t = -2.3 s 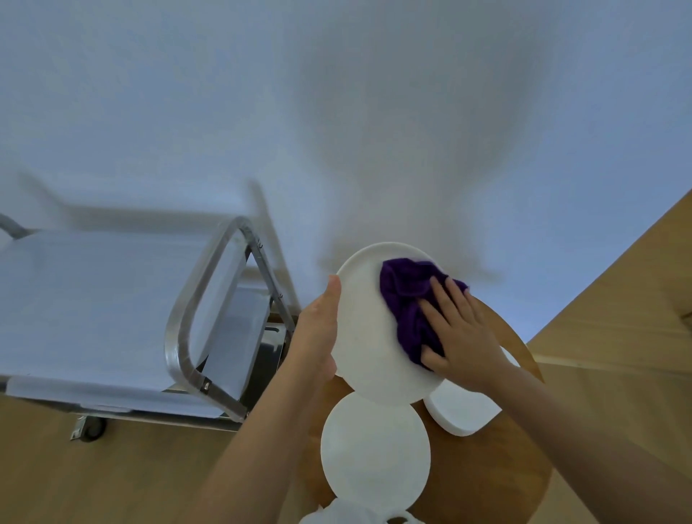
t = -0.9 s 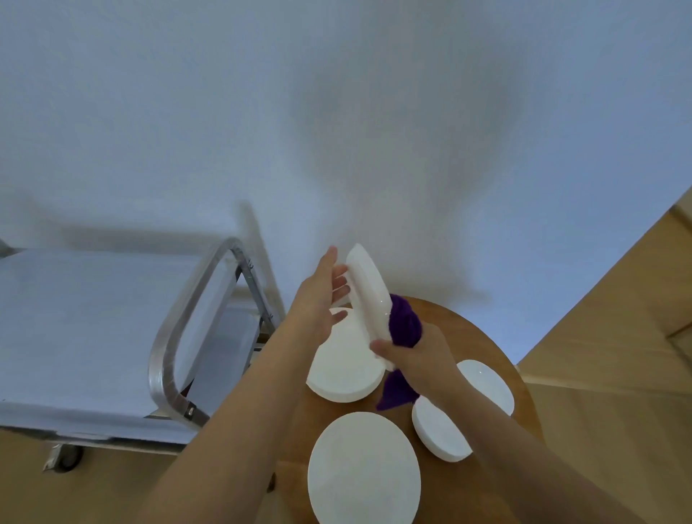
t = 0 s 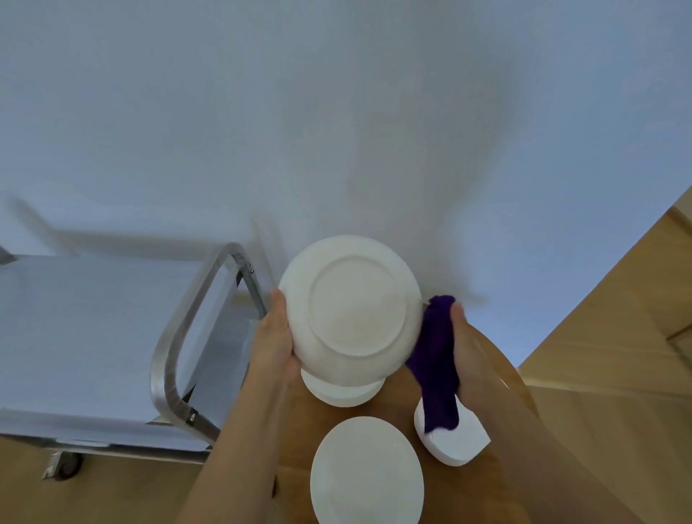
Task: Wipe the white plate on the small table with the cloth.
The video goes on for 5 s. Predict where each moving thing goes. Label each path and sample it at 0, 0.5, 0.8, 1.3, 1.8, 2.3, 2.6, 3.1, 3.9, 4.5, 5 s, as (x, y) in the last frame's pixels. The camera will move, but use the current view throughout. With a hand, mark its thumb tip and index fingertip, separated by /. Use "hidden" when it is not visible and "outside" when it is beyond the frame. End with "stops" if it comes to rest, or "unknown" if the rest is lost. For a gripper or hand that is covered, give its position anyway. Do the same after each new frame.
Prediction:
purple cloth: (436, 359) (368, 273) (385, 317) (419, 321) (443, 348) (436, 352) (421, 349) (398, 356) (427, 367) (442, 315) (396, 305)
round white plate: (350, 309) (355, 325) (353, 329) (368, 320) (373, 334) (368, 334) (362, 316) (364, 292) (381, 297) (340, 303) (371, 324)
left hand: (275, 286)/(302, 294) (334, 281)/(339, 310) (337, 289)/(339, 316) (311, 277)/(326, 315) (291, 274)/(348, 292) (316, 290)/(337, 288) (329, 278)/(343, 282) (374, 287)/(385, 292) (368, 318)/(336, 268) (274, 283)/(311, 276) (309, 300)/(340, 300)
right hand: (445, 302)/(428, 324) (351, 277)/(357, 239) (378, 264)/(369, 248) (411, 264)/(410, 255) (411, 297)/(405, 289) (401, 295)/(392, 306) (407, 297)/(398, 302) (405, 288)/(387, 300) (430, 304)/(403, 296) (470, 260)/(445, 272) (369, 300)/(411, 270)

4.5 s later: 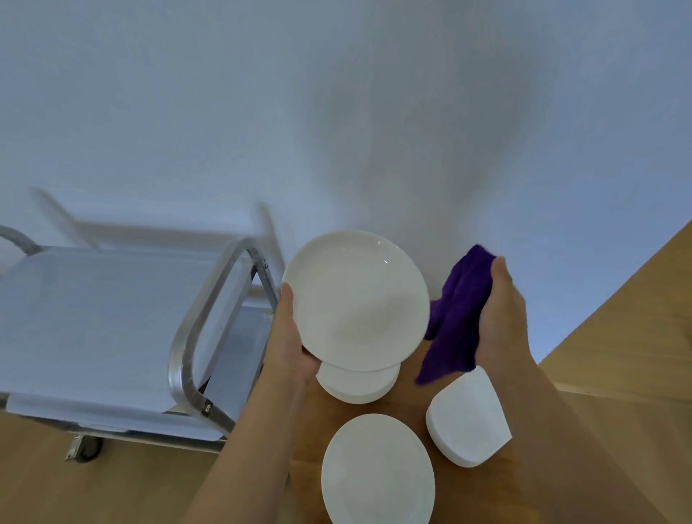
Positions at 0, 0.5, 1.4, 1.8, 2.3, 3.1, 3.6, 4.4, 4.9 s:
purple cloth: (458, 316) (412, 304) (377, 339) (429, 325) (353, 378) (432, 441) (423, 444) (401, 412) (396, 393)
round white plate: (356, 301) (387, 324) (367, 325) (386, 356) (376, 382) (375, 478) (375, 474) (377, 480) (377, 480)
round white plate: (358, 380) (358, 380) (358, 380) (358, 380) (358, 380) (358, 380) (358, 380) (339, 292) (328, 266)
left hand: (289, 279)/(326, 273) (324, 297)/(355, 297) (310, 296)/(358, 296) (338, 313)/(353, 315) (329, 350)/(343, 356) (331, 452)/(333, 468) (324, 454)/(311, 456) (323, 367)/(311, 352) (318, 339)/(316, 332)
right hand: (489, 260)/(462, 272) (384, 299)/(427, 269) (363, 372)/(356, 339) (409, 331)/(417, 302) (336, 418)/(332, 382) (427, 415)/(431, 402) (419, 419)/(423, 406) (398, 391)/(403, 379) (394, 370)/(398, 360)

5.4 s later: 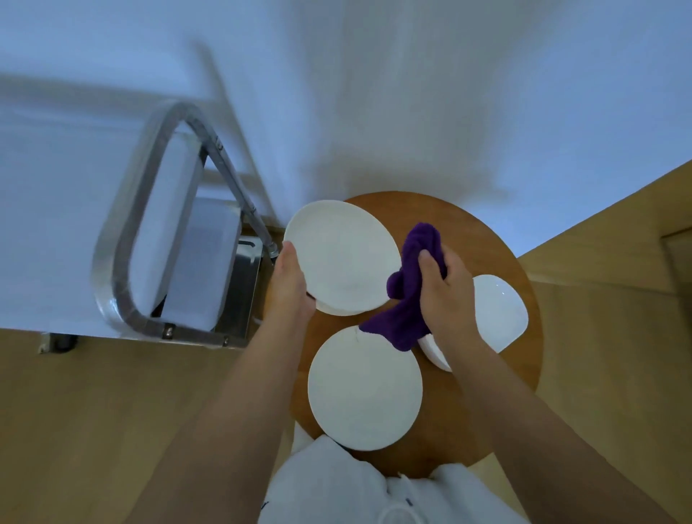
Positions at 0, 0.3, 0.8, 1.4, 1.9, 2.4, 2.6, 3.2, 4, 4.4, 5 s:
purple cloth: (411, 292) (397, 282) (443, 285) (368, 278) (459, 274) (439, 251) (396, 258) (389, 297) (464, 364) (480, 301) (389, 240)
round white plate: (343, 256) (371, 253) (450, 307) (425, 270) (435, 279) (440, 284) (446, 281) (405, 280) (404, 278) (380, 265) (384, 308)
left hand: (295, 237)/(305, 243) (305, 230)/(324, 233) (359, 254)/(386, 253) (323, 208)/(367, 222) (350, 207)/(368, 204) (368, 201)/(383, 209) (360, 208)/(385, 212) (318, 193)/(370, 219) (278, 230)/(320, 248) (262, 212)/(300, 243) (323, 199)/(339, 261)
right hand: (423, 248)/(416, 248) (396, 246)/(440, 215) (427, 238)/(464, 196) (360, 300)/(338, 251) (451, 283)/(449, 230) (419, 222)/(442, 170) (374, 253)/(376, 199) (390, 362)/(374, 303) (477, 276)/(466, 253) (494, 236)/(484, 252) (354, 227)/(359, 154)

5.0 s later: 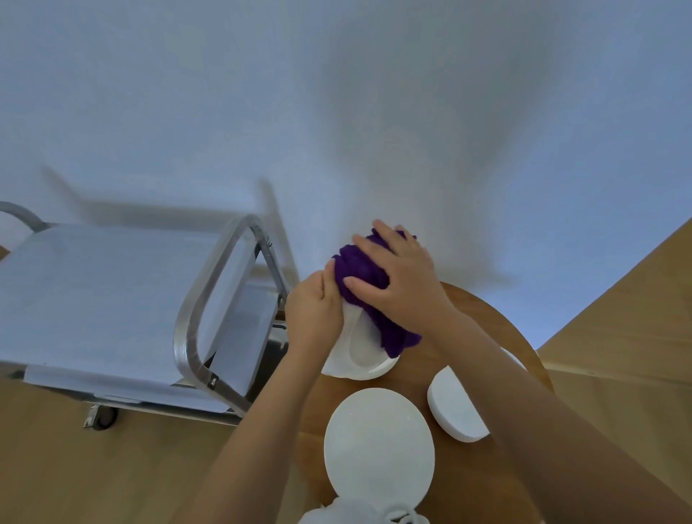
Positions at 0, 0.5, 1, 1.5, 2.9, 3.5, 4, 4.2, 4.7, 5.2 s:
purple cloth: (373, 284) (422, 290) (445, 298) (440, 297) (417, 373) (387, 308) (364, 317) (362, 355) (410, 366) (380, 446)
round white plate: (362, 313) (376, 300) (379, 279) (374, 282) (377, 298) (379, 309) (401, 309) (380, 312) (383, 388) (378, 434)
left hand: (330, 257)/(341, 297) (316, 251)/(314, 298) (335, 250)/(355, 258) (333, 249)/(361, 251) (312, 283)/(337, 282) (320, 277)/(346, 287) (324, 278)/(353, 287) (311, 283)/(358, 305) (329, 341)/(343, 359) (323, 397)/(348, 405)
right hand: (349, 273)/(354, 234) (415, 245)/(420, 226) (433, 263)/(433, 250) (423, 259)/(423, 255) (425, 304)/(415, 306) (390, 280)/(398, 253) (345, 316)/(345, 278) (353, 352)/(337, 329) (410, 374)/(403, 356) (371, 454)/(362, 428)

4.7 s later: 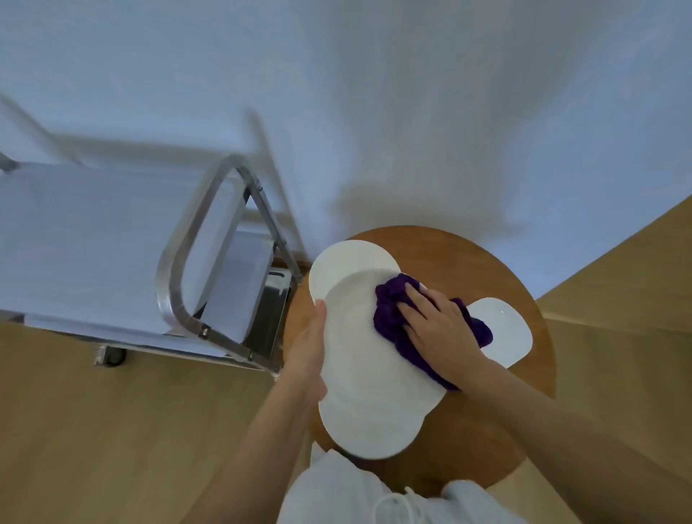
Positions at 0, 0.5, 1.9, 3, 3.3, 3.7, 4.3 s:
purple cloth: (411, 322) (376, 397) (401, 372) (382, 317) stops
round white plate: (382, 346) (375, 387) (374, 399) stops
left hand: (324, 297)/(340, 314) (319, 351)/(345, 358) (325, 320)/(318, 338) (318, 291)/(303, 289) (321, 293)/(302, 282) (322, 290)/(315, 293) (322, 293)/(304, 283)
right hand: (410, 330)/(404, 311) (367, 405)/(359, 380) (394, 358)/(401, 344) (378, 298)/(385, 292) (376, 300)/(383, 296) stops

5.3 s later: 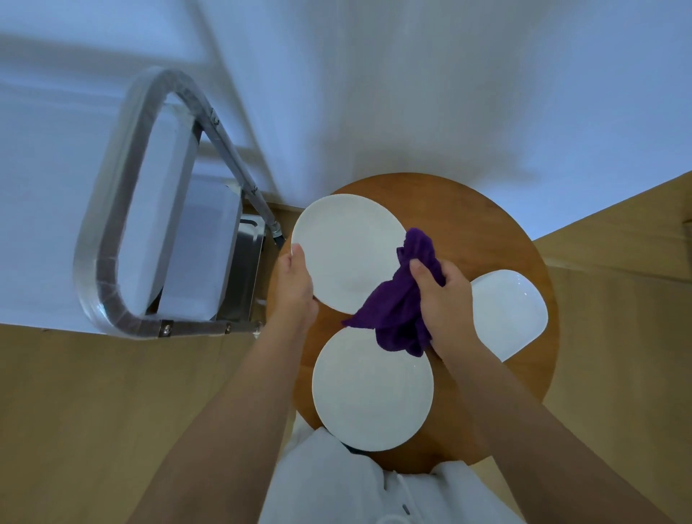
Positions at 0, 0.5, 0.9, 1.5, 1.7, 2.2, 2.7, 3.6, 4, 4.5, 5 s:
purple cloth: (403, 299) (444, 281) (405, 323) (432, 321) (430, 305) (440, 293) (406, 305) (497, 345) (533, 312) (423, 250) (500, 256)
round white plate: (349, 254) (401, 270) (441, 277) (402, 274) (409, 251) (377, 296) (405, 262) (422, 271) (362, 247) (385, 304) (409, 268)
left hand: (300, 240)/(306, 245) (327, 245)/(348, 238) (341, 244)/(375, 235) (347, 207)/(358, 199) (375, 259)/(338, 231) (334, 214)/(337, 230) (352, 174)/(364, 188) (273, 226)/(312, 244) (226, 183)/(275, 233) (323, 204)/(340, 295) (267, 192)/(285, 298)
right hand: (415, 258)/(414, 263) (415, 257)/(447, 208) (367, 306)/(362, 233) (420, 354)/(408, 322) (399, 336)/(395, 313) (465, 359)/(416, 295) (417, 372)/(375, 308) (491, 295)/(487, 214) (545, 225)/(536, 248) (375, 249)/(358, 157) (540, 166)/(575, 65)

